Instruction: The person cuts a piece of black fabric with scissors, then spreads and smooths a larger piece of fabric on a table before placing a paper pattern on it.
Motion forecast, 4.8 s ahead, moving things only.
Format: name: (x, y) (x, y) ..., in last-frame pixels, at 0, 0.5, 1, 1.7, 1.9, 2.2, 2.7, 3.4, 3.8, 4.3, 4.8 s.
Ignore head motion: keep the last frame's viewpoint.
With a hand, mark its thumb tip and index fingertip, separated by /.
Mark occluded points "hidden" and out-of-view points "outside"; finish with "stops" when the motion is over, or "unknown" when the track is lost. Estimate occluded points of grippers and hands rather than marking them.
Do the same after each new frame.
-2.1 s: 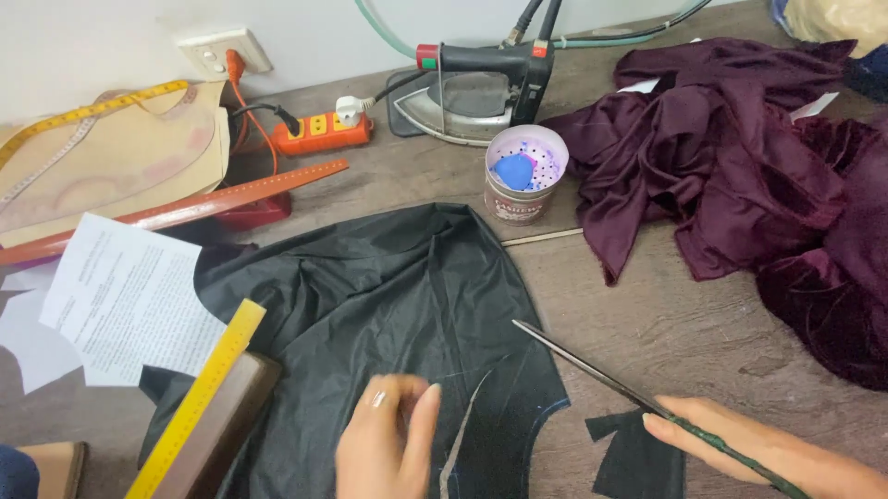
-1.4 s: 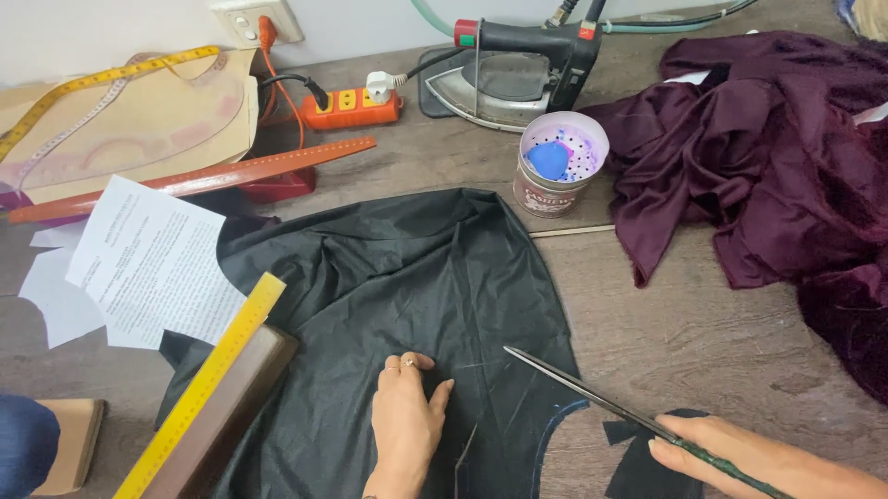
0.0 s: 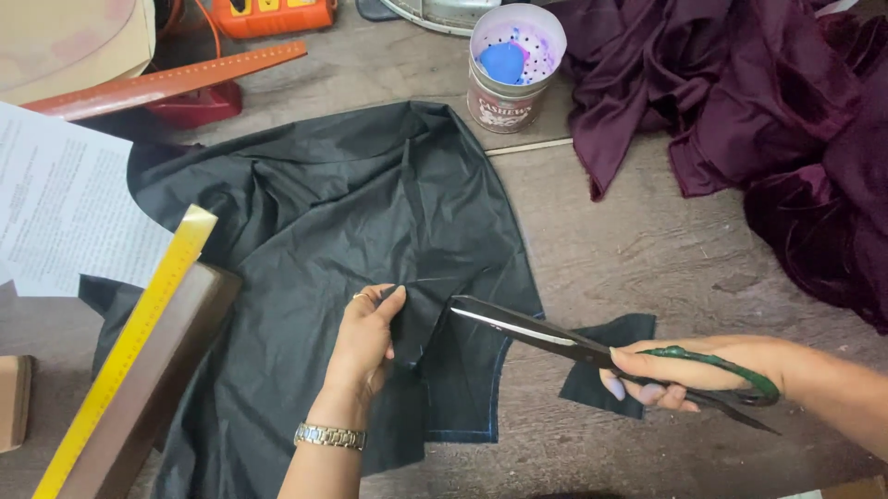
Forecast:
green-handled tailor scissors: (610, 359) (590, 349) (565, 329) (739, 295) (745, 290) (736, 264) (722, 261) stops
black fabric piece with chalk outline: (469, 367) (469, 367) (469, 367) (469, 367) (469, 367) (469, 367) (469, 367) (457, 351) (456, 388) (178, 423) outside
narrow black fabric scrap: (416, 326) (419, 325) (419, 325) (610, 365) (604, 370) (610, 368) (642, 349) (638, 337) stops
left hand: (399, 286)/(401, 294) (402, 291)/(405, 299) (403, 294)/(402, 301) (620, 330)/(611, 324) (609, 342)/(600, 313) (626, 395)/(607, 323) (651, 376)/(635, 307) (394, 386)/(387, 370) (475, 410)/(444, 322) (116, 395)/(133, 390) outside
right hand: (610, 356)/(620, 402) (576, 340)/(587, 386) (550, 325)/(586, 357) (714, 334)/(742, 307) (725, 334)/(754, 293) (744, 310)/(747, 265) (699, 284)/(697, 261) (511, 292)/(525, 287) (485, 365)/(480, 353) (447, 327)/(439, 328) unknown

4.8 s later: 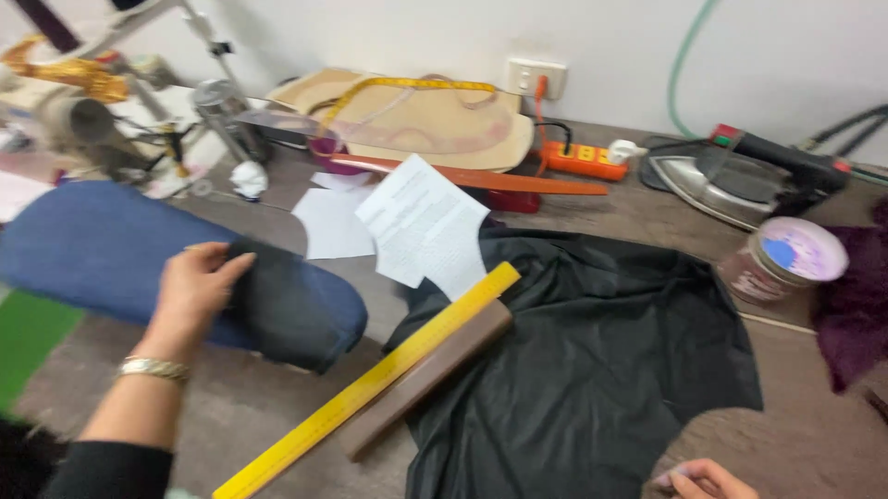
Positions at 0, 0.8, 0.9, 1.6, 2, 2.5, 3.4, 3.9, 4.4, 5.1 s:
large black fabric: (569, 353) (569, 353) (569, 353) (569, 353) (569, 353) (569, 353) (569, 353) (569, 353) (535, 361) (565, 369)
yellow ruler: (368, 385) (368, 385) (368, 385) (368, 385) (368, 385) (351, 386) (248, 371) (314, 380) stops
long brown wooden block: (427, 380) (432, 364) (434, 365) (405, 378) (328, 422) (347, 440) hidden hidden (351, 419) (351, 419)
left hand: (251, 257)/(244, 261) (401, 382)/(391, 349) (410, 391)/(395, 354) (388, 417)/(374, 376) (302, 472)/(289, 429) (293, 472)/(296, 447) unknown

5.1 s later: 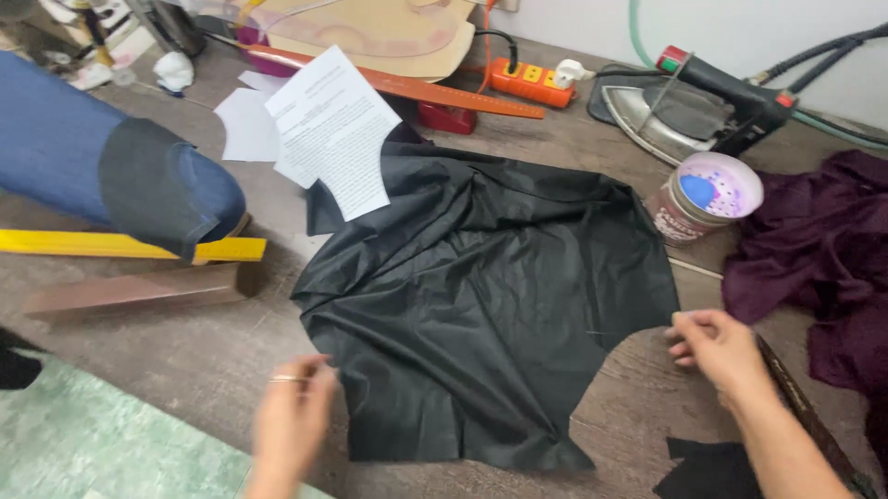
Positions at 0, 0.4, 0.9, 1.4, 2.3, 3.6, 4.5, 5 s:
large black fabric: (479, 298) (476, 304) (468, 308) (480, 313) (461, 295) (564, 228) (499, 265) (513, 241)
left hand: (327, 377)/(328, 361) (323, 320)/(312, 327) (284, 285)/(281, 279) (331, 336)/(329, 329) (253, 291)/(244, 287) (541, 106)/(536, 105) (358, 300)/(380, 252) unknown
right hand: (677, 317)/(678, 322) (660, 307)/(697, 315) (687, 299)/(692, 303) (677, 288)/(686, 296) (679, 288)/(679, 299) (685, 288)/(684, 301) (687, 242)/(686, 260) (731, 234)/(717, 246)

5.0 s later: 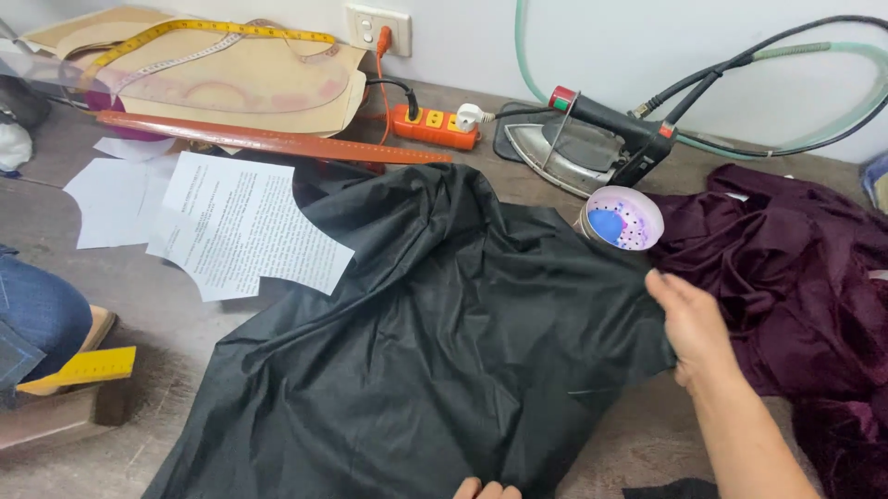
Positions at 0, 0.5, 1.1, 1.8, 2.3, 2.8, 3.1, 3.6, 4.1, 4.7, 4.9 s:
large black fabric: (423, 340) (417, 346) (350, 379) (344, 388) (360, 369) (448, 353) (372, 380) (383, 390) (392, 398) (392, 361) (441, 366)
right hand: (644, 275)/(635, 288) (606, 236)/(599, 240) (328, 292)/(351, 299) (395, 264)/(383, 239) (530, 187)/(513, 182) unknown

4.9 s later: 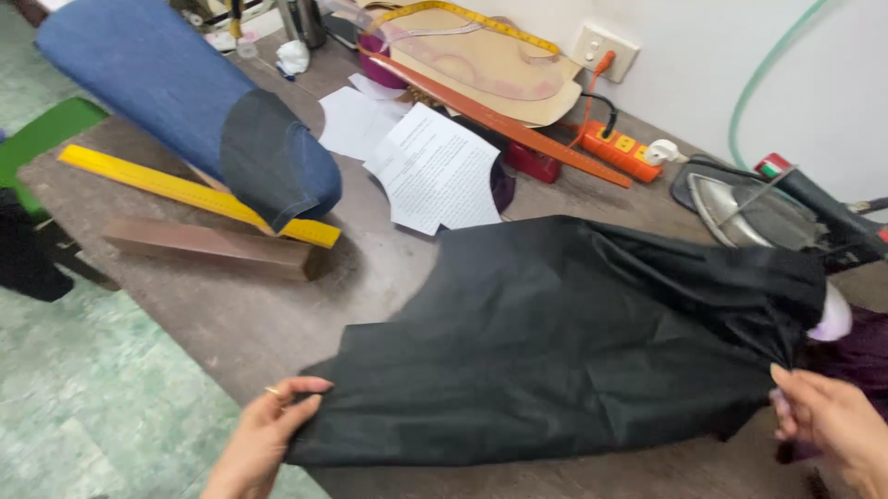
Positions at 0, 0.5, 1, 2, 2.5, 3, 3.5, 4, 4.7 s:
large black fabric: (562, 347) (546, 362) (537, 361) (494, 219) (549, 304) (536, 299) (540, 311) (531, 309) (532, 307)
left hand: (315, 400)/(325, 388) (296, 437)/(300, 428) (282, 437)/(318, 444) (276, 371)/(299, 366) (393, 471)/(406, 469) (361, 427)/(369, 423) (434, 319)/(426, 321) (443, 335)/(434, 329) (457, 346)/(451, 328)
right hand: (771, 370)/(786, 400) (765, 400)/(735, 436) (733, 408)/(738, 438) (790, 219)/(792, 245) (734, 327)/(739, 348) (715, 292)/(733, 310) (717, 257)/(743, 254) (659, 306)/(669, 297) (714, 334)/(740, 347)

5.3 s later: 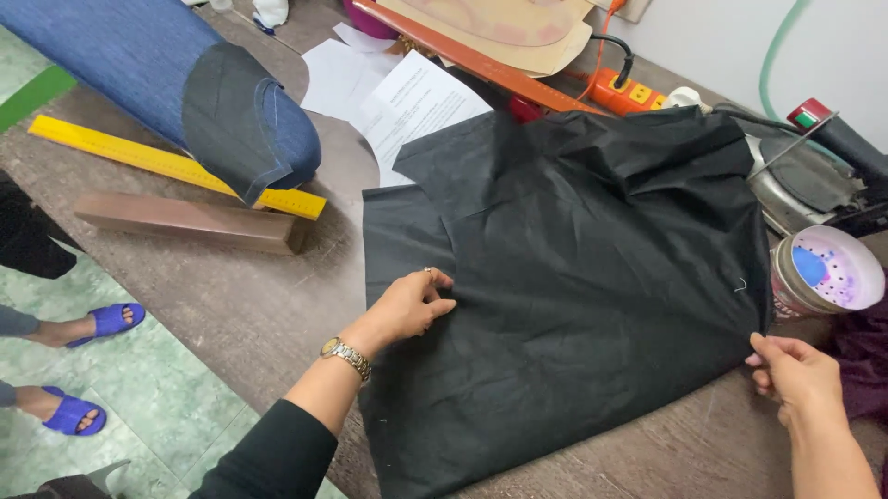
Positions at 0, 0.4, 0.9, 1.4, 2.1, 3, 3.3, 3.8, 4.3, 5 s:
large black fabric: (562, 291) (558, 285) (569, 288) (567, 292) (572, 320) (571, 313) (560, 312) (581, 311) (607, 310) (584, 286)
left hand: (452, 301)/(450, 288) (455, 281)/(449, 289) (499, 252)/(471, 254) (448, 263)/(445, 236) unknown
right hand: (754, 335)/(760, 344) (786, 325)/(794, 317) (794, 319)/(795, 316) (800, 347)/(806, 338) (776, 328)/(793, 334) (734, 399)/(734, 404) (727, 432)/(734, 447) (677, 269)/(671, 258) outside/(853, 309) (874, 301)/(836, 277)

